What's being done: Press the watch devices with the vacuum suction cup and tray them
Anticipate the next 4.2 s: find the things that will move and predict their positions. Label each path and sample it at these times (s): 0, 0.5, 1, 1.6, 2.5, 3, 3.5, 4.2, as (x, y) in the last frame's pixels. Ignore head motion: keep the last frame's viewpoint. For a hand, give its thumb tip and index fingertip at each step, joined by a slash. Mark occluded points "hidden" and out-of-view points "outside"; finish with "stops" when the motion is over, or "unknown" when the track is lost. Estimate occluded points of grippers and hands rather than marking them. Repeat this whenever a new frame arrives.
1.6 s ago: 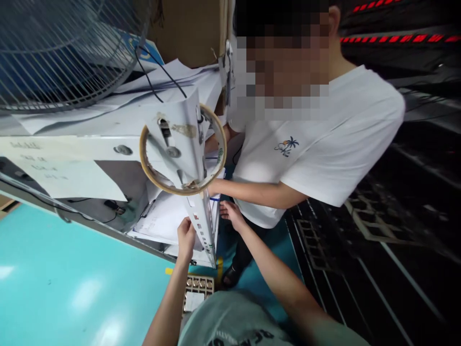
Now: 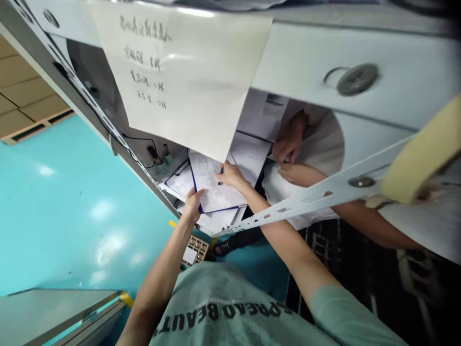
blue clipboard with paper forms: (215, 181) (200, 196) (198, 191) (192, 190) stops
pen with black grip: (221, 175) (268, 187) (298, 268) (230, 237) (226, 223) stops
left hand: (207, 191)/(205, 184) (182, 206)/(184, 201) (184, 216)/(184, 212) (174, 217)/(178, 217) (206, 219)/(207, 222) stops
right hand: (219, 176)/(220, 170) (263, 186)/(264, 185) (289, 255)/(289, 255) (216, 225)/(215, 222) (212, 218)/(212, 221) stops

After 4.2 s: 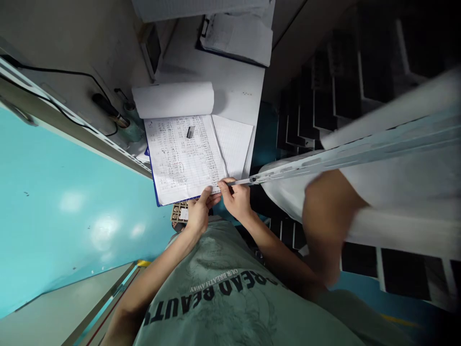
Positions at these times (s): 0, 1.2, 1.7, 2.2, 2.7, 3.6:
blue clipboard with paper forms: (184, 158) (185, 159) (182, 160) (179, 162) (185, 158) (197, 143)
pen with black grip: (238, 183) (231, 92) (240, 110) (251, 135) (244, 149) (248, 135)
left hand: (212, 186)/(213, 189) (194, 138)/(188, 132) (128, 188)/(127, 182) (163, 196)/(158, 188) (165, 192)/(165, 188) (196, 172)/(190, 171)
right hand: (221, 183)/(218, 186) (216, 79)/(218, 78) unknown

